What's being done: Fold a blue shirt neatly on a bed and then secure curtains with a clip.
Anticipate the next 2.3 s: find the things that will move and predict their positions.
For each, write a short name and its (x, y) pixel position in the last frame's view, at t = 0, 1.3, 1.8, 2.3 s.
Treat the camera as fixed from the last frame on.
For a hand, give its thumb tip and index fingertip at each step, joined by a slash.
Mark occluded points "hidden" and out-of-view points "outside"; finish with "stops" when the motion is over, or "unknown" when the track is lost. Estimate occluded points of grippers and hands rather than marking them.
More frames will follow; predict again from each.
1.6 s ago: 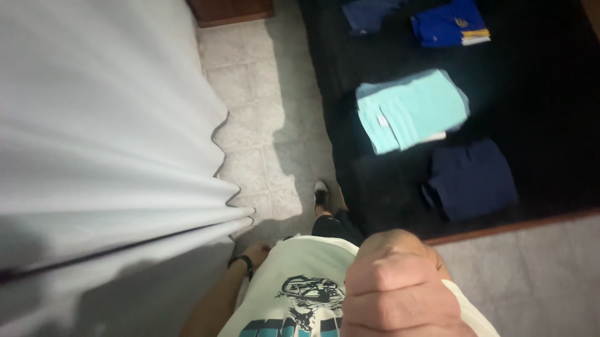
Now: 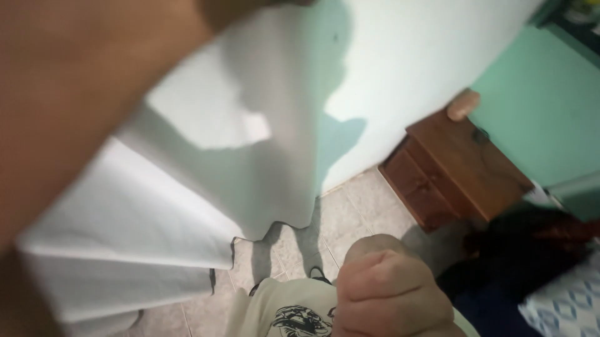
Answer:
light gray curtain: hidden outside outside (35, 294)
right hand: (335, 290)/(370, 334) outside (245, 101)/(260, 79) (247, 127)/(256, 111)

